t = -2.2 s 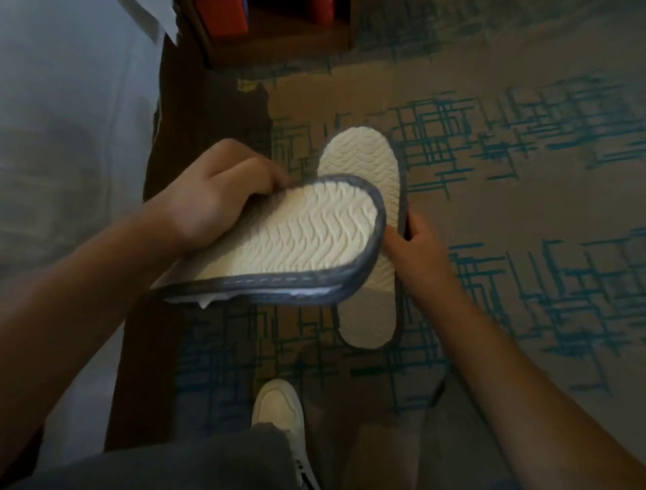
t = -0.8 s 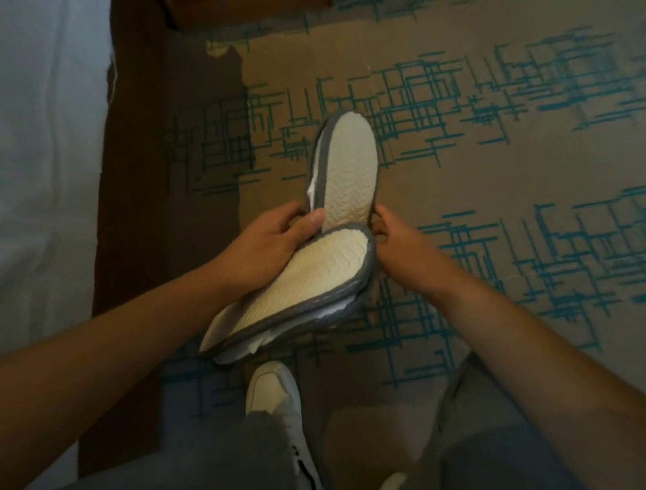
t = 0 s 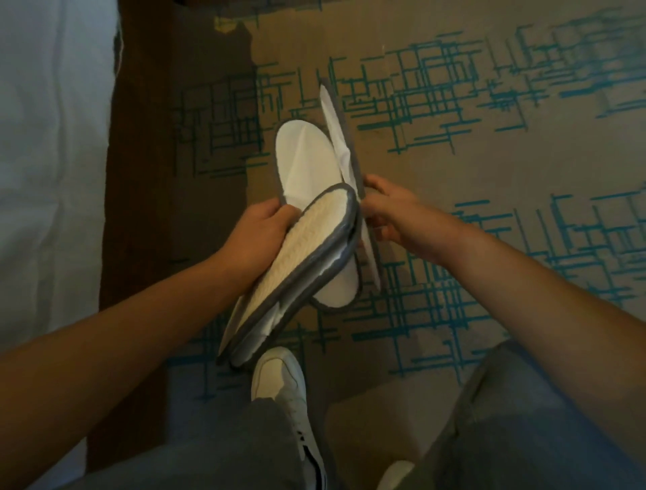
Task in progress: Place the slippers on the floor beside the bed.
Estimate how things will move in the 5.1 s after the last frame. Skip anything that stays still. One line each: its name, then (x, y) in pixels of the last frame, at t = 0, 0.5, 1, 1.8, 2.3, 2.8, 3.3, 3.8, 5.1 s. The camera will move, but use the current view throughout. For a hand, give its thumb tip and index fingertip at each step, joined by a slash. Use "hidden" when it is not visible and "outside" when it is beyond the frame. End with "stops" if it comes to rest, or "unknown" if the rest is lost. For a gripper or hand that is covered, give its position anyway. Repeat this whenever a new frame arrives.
white slipper with grey trim: (350, 182) (346, 241) (305, 253) (321, 230) stops
white slipper with grey trim: (311, 187) (282, 234) (249, 262) (266, 255) (311, 265) (336, 279) (329, 279) (329, 277) (319, 274)
white slipper with grey trim: (288, 263) (244, 271) (209, 289) (217, 297) (238, 304) (221, 278) (229, 287) (233, 290) (406, 285)
white slipper with grey trim: (300, 295) (252, 288) (218, 306) (226, 307) (244, 332) (236, 307) (244, 311) (246, 316) (428, 301)
left hand: (295, 210)/(298, 226) (255, 226)/(263, 243) (221, 248)/(224, 265) (243, 248)/(247, 263) (263, 247)/(272, 261) (215, 213)/(225, 245) (228, 221)/(239, 244) (241, 230)/(250, 240) (448, 267)/(426, 285)
right hand: (351, 209)/(342, 187) (377, 238)/(369, 248) (321, 250)/(328, 214) (356, 222)/(372, 205) (330, 219)/(328, 213) (370, 284)/(375, 285) (366, 280)/(388, 283) (365, 273)/(400, 271) (396, 348)/(400, 282)

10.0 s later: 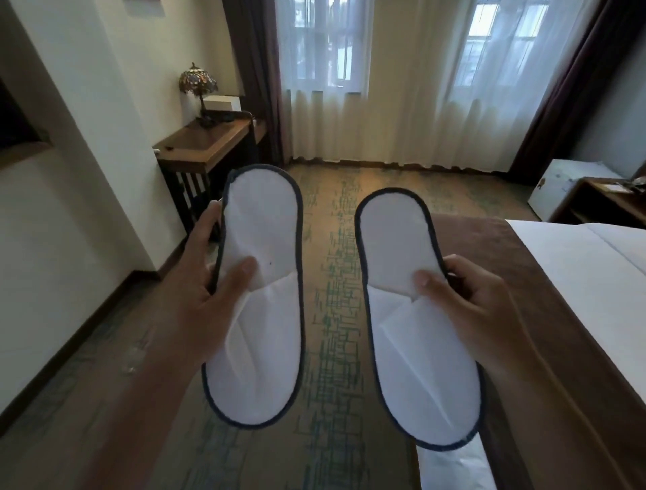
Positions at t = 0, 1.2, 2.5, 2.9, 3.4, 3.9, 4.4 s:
white slipper with grey trim: (256, 293) (250, 135) (310, 92) (340, 80) (364, 77) (401, 81) (441, 90)
white slipper with grey trim: (417, 316) (308, 138) (343, 94) (364, 82) (382, 78) (407, 86) (438, 96)
left hand: (253, 253)/(209, 196) (252, 122)/(244, 98) (310, 85)/(310, 73) (340, 74)/(342, 63) (367, 72)/(371, 62) (405, 74)/(413, 67) (446, 83)/(456, 77)
right hand: (420, 273)/(420, 282) (311, 126)/(312, 126) (345, 86)/(346, 88) (368, 75)/(368, 75) (387, 73)/(388, 72) (414, 80)/(413, 81) (446, 91)/(446, 90)

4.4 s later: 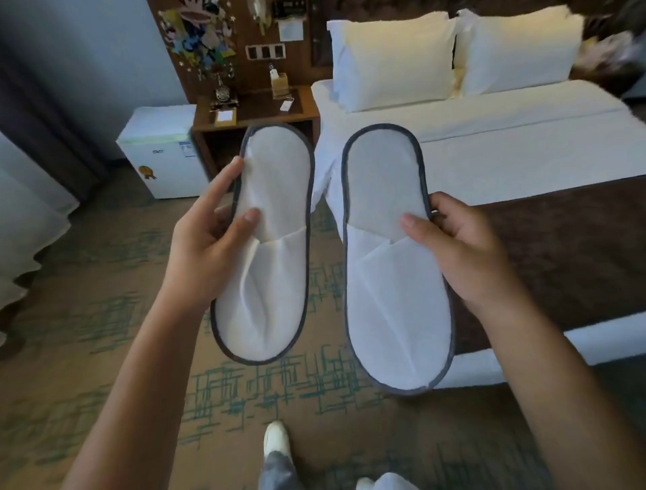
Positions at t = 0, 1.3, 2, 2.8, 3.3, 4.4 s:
white slipper with grey trim: (265, 242) (260, 117) (252, 117) (257, 199) (288, 246) (271, 246)
white slipper with grey trim: (394, 258) (316, 111) (303, 123) (295, 207) (306, 246) (310, 253)
left hand: (253, 211)/(235, 162) (258, 96)/(255, 72) (250, 103)/(253, 104) (257, 191)/(256, 192) (293, 238)/(289, 238) (278, 235)/(272, 240)
right hand: (403, 218)/(402, 219) (329, 89)/(332, 99) (311, 107)/(312, 123) (300, 202)/(300, 209) (309, 244)/(310, 249) (316, 254)/(314, 256)

